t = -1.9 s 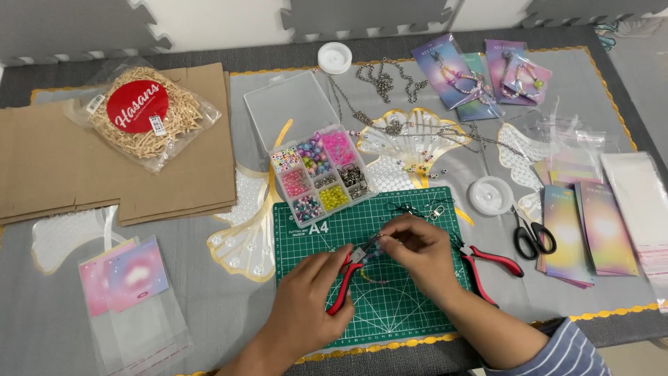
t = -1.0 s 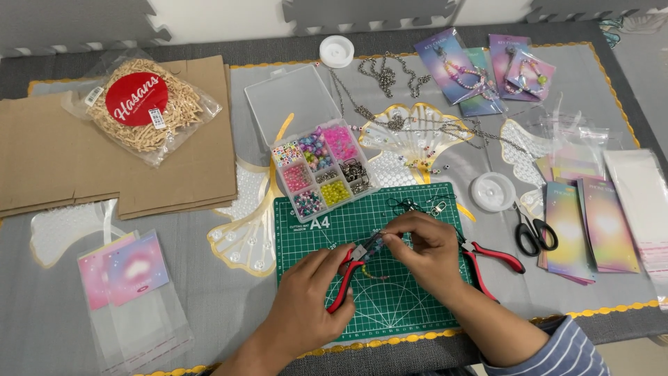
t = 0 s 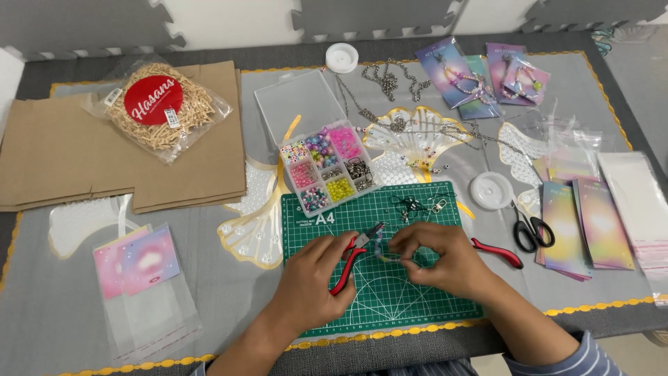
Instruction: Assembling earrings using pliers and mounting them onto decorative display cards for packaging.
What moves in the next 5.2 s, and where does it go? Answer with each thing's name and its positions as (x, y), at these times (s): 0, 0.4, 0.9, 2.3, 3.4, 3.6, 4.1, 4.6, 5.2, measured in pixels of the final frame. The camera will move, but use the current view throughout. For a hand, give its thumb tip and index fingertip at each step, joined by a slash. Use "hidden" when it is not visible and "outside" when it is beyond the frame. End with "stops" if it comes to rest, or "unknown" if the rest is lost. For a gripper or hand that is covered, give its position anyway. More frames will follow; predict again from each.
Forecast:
pastel beaded strand: (379, 252) (392, 238) (393, 234) (389, 233) (369, 231) (383, 237) (385, 235) (385, 233) (380, 233)
left hand: (353, 275)/(358, 235) (353, 276)/(356, 233) (353, 279)/(358, 238) (354, 278)/(356, 238) (366, 281)/(368, 239) (367, 280)/(368, 239) (368, 280)/(372, 239) (366, 278)/(371, 238) (364, 275)/(366, 238)
right hand: (404, 266)/(404, 261) (403, 232)/(404, 233) (404, 233)/(417, 222) (392, 234)/(398, 233) (391, 241)/(399, 228) (396, 235)/(388, 227) (395, 231)/(393, 229) (392, 228)/(395, 230) (410, 218)/(407, 211)

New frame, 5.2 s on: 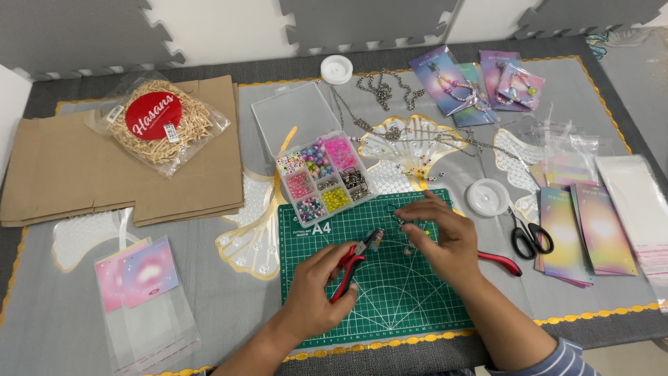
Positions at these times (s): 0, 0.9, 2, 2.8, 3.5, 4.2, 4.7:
red-handled flat-nose pliers: (356, 256) (348, 248) (347, 247) (345, 247) (348, 251) stops
pastel beaded strand: (375, 242) (364, 232) (360, 228) (362, 231) (368, 238) (364, 237) (359, 235)
silver clasp: hidden (435, 214) (434, 211) (438, 210) (399, 214) (381, 218) (378, 219)
left hand: (359, 285)/(361, 247) (355, 277)/(355, 240) stops
right hand: (404, 227)/(401, 220) (441, 216)/(436, 212) (437, 215)/(432, 211) (450, 207)/(442, 206) (405, 217)/(405, 213) (390, 224)/(385, 222) (389, 223)/(385, 223)

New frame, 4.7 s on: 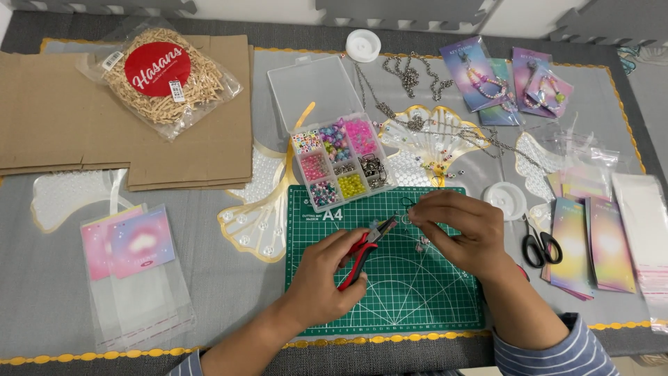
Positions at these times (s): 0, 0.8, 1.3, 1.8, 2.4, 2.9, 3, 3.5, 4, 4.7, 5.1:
silver clasp: (408, 214) (411, 222) (411, 227) (410, 227) (410, 228) (410, 227) (411, 227) (415, 210) (401, 220) hidden hidden
right hand: (415, 218)/(413, 218) (413, 225)/(414, 222) (414, 226)/(416, 224) (414, 227)/(414, 229) (410, 228)/(413, 228) (410, 227)/(412, 229) (410, 227)/(412, 227) (426, 212)/(424, 213) (399, 222)/(399, 222) (445, 219)/(424, 208) (408, 274)/(407, 271)

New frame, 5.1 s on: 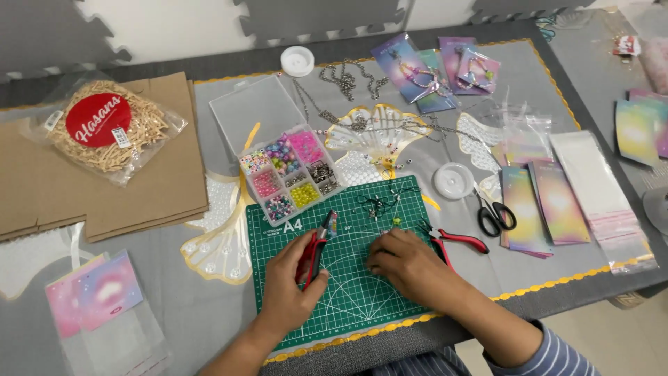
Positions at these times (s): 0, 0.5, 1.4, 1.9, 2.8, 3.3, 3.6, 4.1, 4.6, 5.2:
red-handled flat-nose pliers: (317, 240) (322, 246) (325, 253) (332, 255) (332, 257) (333, 257) (330, 260) stops
red-handled round-nose pliers: (441, 238) (442, 246) (348, 279) (350, 269) (355, 268) (355, 267) (357, 272) (361, 275) (360, 280) (370, 289)
pastel beaded strand: (332, 223) (337, 225) (341, 234) (348, 235) (348, 238) (349, 239) (348, 239) (351, 245) stops
left hand: (328, 269)/(325, 234) (334, 274)/(330, 238) (336, 282)/(336, 247) (343, 288)/(340, 245) (339, 285)/(339, 248) (338, 286)/(341, 248) (338, 288)/(334, 249) (338, 292)/(338, 256) stops
right hand: (371, 269)/(369, 267) (440, 258)/(449, 230) (369, 255)/(347, 271) (369, 251)/(348, 272) (371, 255)/(350, 277) (373, 254)/(351, 276) (375, 256)/(352, 276) (379, 264)/(360, 279) (381, 265)/(361, 290) (390, 281)/(368, 297)

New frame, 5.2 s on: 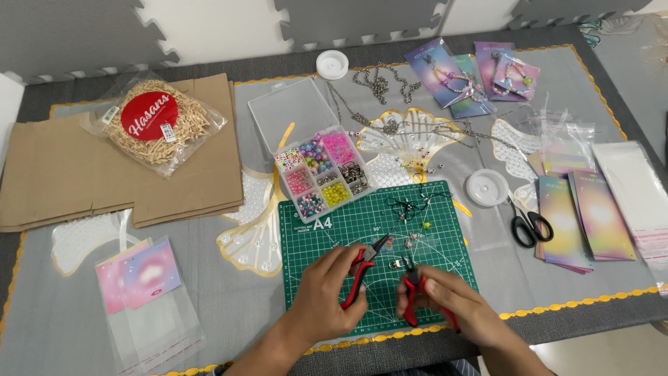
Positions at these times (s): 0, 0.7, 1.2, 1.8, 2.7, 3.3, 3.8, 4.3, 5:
red-handled round-nose pliers: (414, 282) (490, 245) (490, 245) (490, 245) (490, 245) (490, 245) (490, 245) (472, 249) (458, 286)
silver clasp: (397, 263) (397, 263) (407, 244) (396, 233) (395, 235) (387, 233) (385, 230) (384, 231) (389, 239)
right hand: (424, 282)/(400, 296) (431, 261)/(427, 241) (411, 249)/(409, 243) (404, 235)/(402, 235) (407, 239)/(400, 229) (418, 233)/(411, 223) (481, 276)/(484, 253) (474, 282)/(481, 232) (445, 277)/(420, 310)

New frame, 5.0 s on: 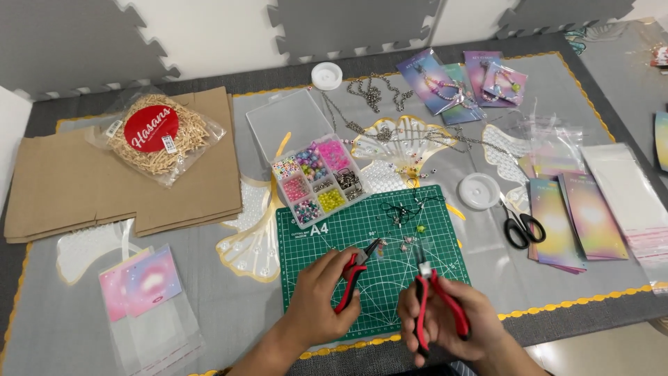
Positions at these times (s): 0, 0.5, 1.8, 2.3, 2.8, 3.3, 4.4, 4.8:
red-handled flat-nose pliers: (356, 266) (357, 268) (364, 273) (356, 269) (358, 273) (337, 273) (341, 291) (342, 293)
red-handled round-nose pliers: (428, 280) (400, 279) (403, 268) (391, 263) (389, 261) (422, 268) (396, 271) (397, 269)
pastel beaded strand: (379, 250) (379, 251) (385, 252) (384, 250) (381, 252) (389, 265) (374, 297) (375, 291)
silver clasp: (382, 243) (383, 244) (392, 245) (389, 246) (386, 247) (396, 261) (382, 291) (381, 288)
left hand: (362, 290)/(361, 253) (362, 291)/(363, 255) (364, 308)/(374, 263) (367, 302)/(357, 255) (364, 308)/(360, 257) (328, 299)/(347, 257) (326, 302)/(354, 276) (327, 305)/(355, 278)
right hand: (438, 280)/(414, 312) (415, 276)/(397, 315) (415, 273)/(407, 311) (410, 275)/(401, 313) (409, 276)/(398, 313) (434, 274)/(445, 313) (420, 292)/(441, 327) (420, 293)/(440, 328)

